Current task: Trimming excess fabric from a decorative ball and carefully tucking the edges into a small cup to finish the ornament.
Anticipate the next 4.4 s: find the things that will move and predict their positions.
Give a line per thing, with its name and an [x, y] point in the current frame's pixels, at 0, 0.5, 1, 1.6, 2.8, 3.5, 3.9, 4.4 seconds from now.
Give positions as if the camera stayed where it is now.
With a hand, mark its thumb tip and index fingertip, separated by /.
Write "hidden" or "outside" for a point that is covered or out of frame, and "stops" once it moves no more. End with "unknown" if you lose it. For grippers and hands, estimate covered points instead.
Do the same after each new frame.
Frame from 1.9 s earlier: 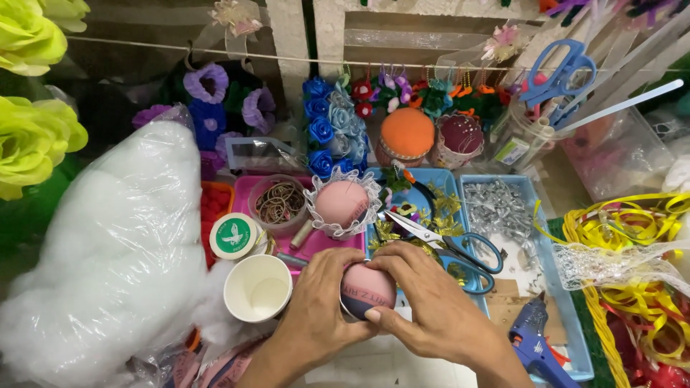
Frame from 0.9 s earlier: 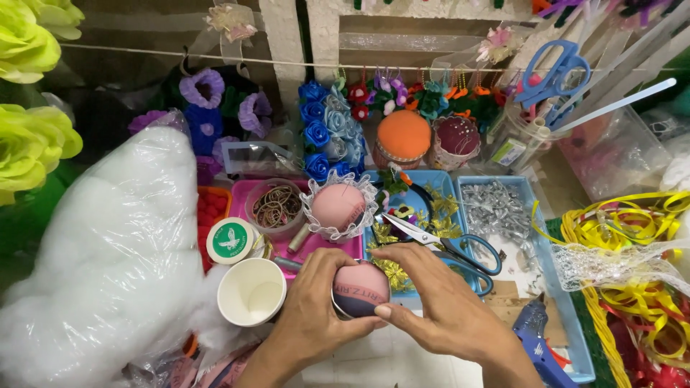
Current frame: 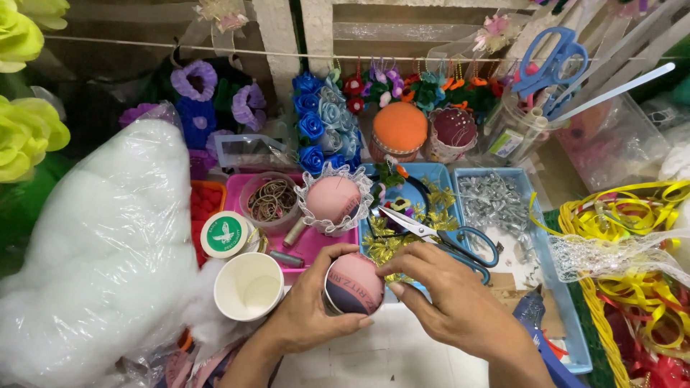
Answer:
paper cup with pink and navy fabric ball: [354, 286] [359, 299] [370, 316] [368, 312] [363, 303] [363, 302] [365, 304] [362, 299]
left hand: [370, 321]/[357, 250] [372, 344]/[365, 240] [376, 361]/[377, 256] [379, 355]/[376, 255] [373, 345]/[375, 268] [376, 345]/[376, 262] [375, 342]/[377, 270] [375, 338]/[375, 265]
right hand: [391, 285]/[379, 277] [377, 301]/[369, 273] [388, 313]/[370, 290] [381, 314]/[365, 292] [397, 300]/[376, 272] [384, 295]/[367, 265] [376, 306]/[356, 279] [391, 295]/[371, 261]

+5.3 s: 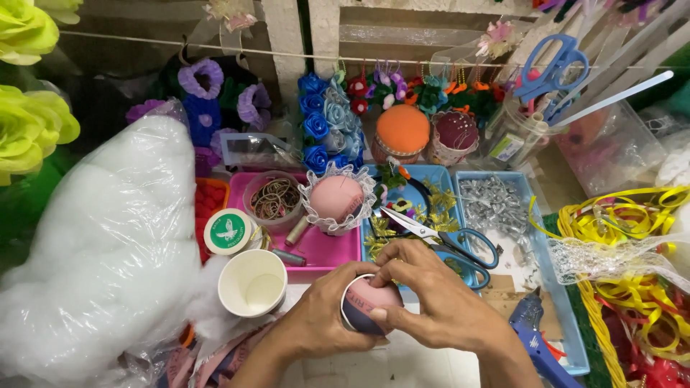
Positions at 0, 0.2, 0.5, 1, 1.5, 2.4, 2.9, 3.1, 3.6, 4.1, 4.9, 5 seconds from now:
left hand: [380, 340]/[381, 274] [382, 339]/[380, 272] [383, 332]/[379, 262] [384, 335]/[384, 265] [387, 340]/[380, 265] [384, 335]/[384, 273] [380, 329]/[376, 259] [382, 334]/[378, 261] [376, 355]/[378, 264] [378, 344]/[376, 270] [379, 322]/[380, 288] [381, 322]/[380, 282]
right hand: [373, 312]/[373, 291] [374, 315]/[367, 284] [374, 308]/[364, 276] [384, 306]/[365, 268] [365, 311]/[366, 285] [380, 290]/[356, 281] [410, 263]/[374, 256] [401, 275]/[369, 266] [414, 273]/[389, 258] [402, 294]/[384, 254] [386, 302]/[389, 293] [389, 298]/[392, 294]

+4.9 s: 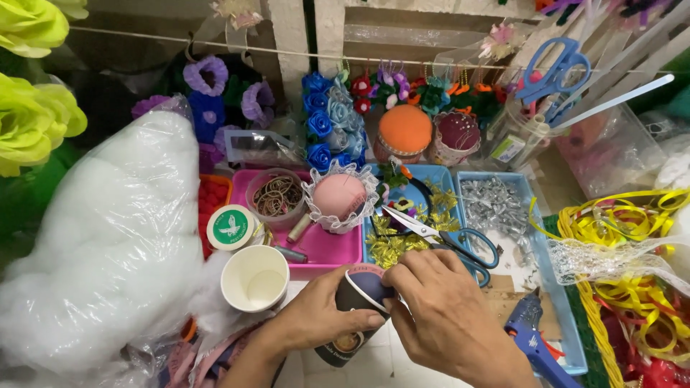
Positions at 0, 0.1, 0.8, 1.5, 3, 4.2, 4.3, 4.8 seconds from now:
paper cup with pink and navy fabric ball: [361, 302] [361, 301] [364, 296] [373, 285] [382, 299] [374, 320] stops
left hand: [381, 318]/[383, 285] [384, 319]/[382, 280] [381, 316]/[377, 272] [387, 327]/[372, 235] [386, 328]/[386, 265] [368, 370]/[388, 282] [371, 379]/[385, 277] [379, 362]/[381, 289]
right hand: [389, 299]/[392, 290] [392, 295]/[395, 291] [405, 287]/[403, 290] [410, 285]/[400, 252] [412, 291]/[374, 269] [422, 284]/[388, 258] [423, 283]/[392, 259] [424, 280]/[395, 257]

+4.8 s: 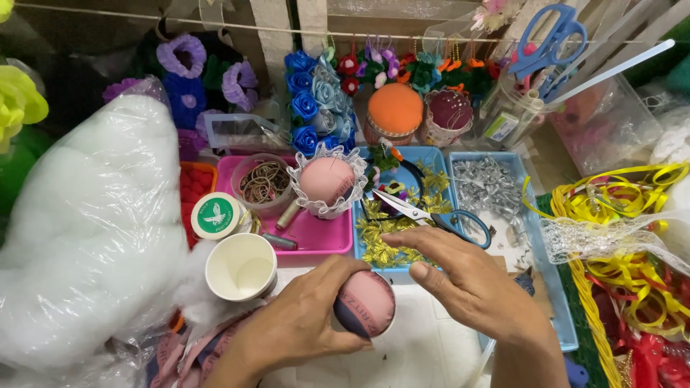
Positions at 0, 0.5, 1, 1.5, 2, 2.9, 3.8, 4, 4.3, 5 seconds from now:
paper cup with pink and navy fabric ball: [364, 305] [365, 302] [365, 304] [368, 303] [367, 300] [368, 301] [387, 322] [382, 336] [378, 366] [370, 374]
left hand: [370, 347]/[370, 275] [362, 343]/[364, 274] [365, 340]/[366, 280] [358, 336]/[369, 263] [376, 351]/[362, 249] [369, 347]/[373, 270] [395, 336]/[381, 280] [396, 350]/[373, 294] [392, 374]/[370, 323] [388, 376]/[362, 331]
right hand: [412, 265]/[384, 242] [389, 277]/[375, 278] [383, 279]/[373, 276] [381, 276]/[380, 277] [386, 272]/[372, 269] [406, 263]/[386, 243] [377, 366]/[382, 283] [399, 373]/[397, 295] outside/[372, 343] [396, 387]/[372, 339]

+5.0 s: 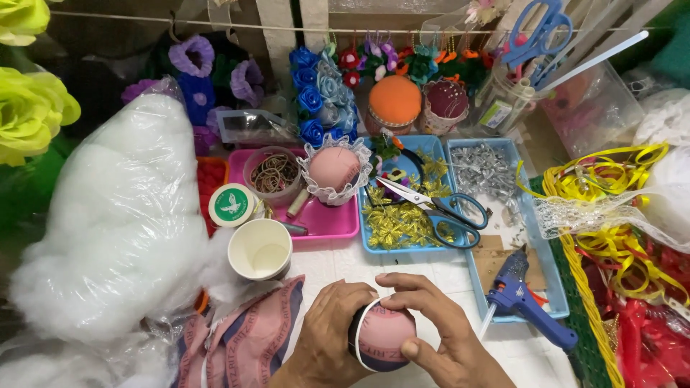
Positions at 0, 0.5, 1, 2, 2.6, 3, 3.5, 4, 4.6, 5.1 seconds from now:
paper cup with pink and navy fabric ball: [382, 335] [378, 330] [370, 314] [378, 323] [385, 329] [374, 318] [370, 313] [365, 301] [344, 289] [335, 272]
left hand: [397, 338]/[373, 299] [392, 329]/[369, 294] [397, 353]/[359, 279] [400, 333]/[371, 289] [405, 336]/[378, 293] [395, 336]/[362, 283] [388, 327]/[358, 275] [390, 321]/[352, 265] [365, 303]/[335, 256] [362, 299]/[325, 246]
right hand: [405, 342]/[382, 305] [398, 328]/[374, 301] [605, 372]/[552, 376] [403, 316]/[379, 293] [401, 296]/[394, 291] [597, 352]/[547, 362] [378, 344]/[362, 289] [406, 309]/[379, 253] [340, 328]/[341, 260] [400, 291]/[387, 253]

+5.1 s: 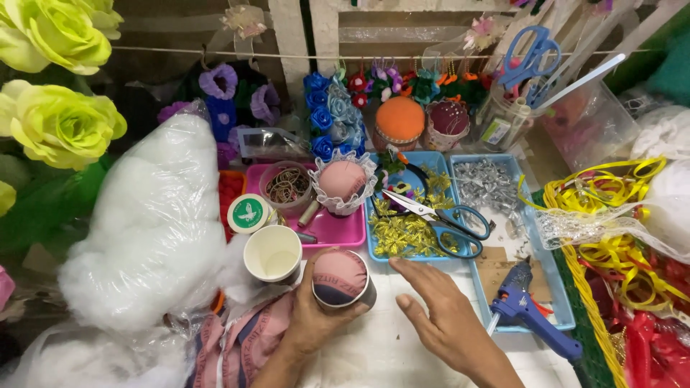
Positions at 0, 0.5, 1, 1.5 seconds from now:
paper cup with pink and navy fabric ball: [341, 279] [346, 224] [362, 256] [375, 272]
left hand: [367, 306]/[332, 255] [377, 241]/[328, 200] [388, 274]/[347, 227] [402, 301]/[365, 242]
right hand: [401, 296]/[390, 261] [407, 289]/[396, 260] [386, 213]/[368, 195] [349, 208]/[346, 186]

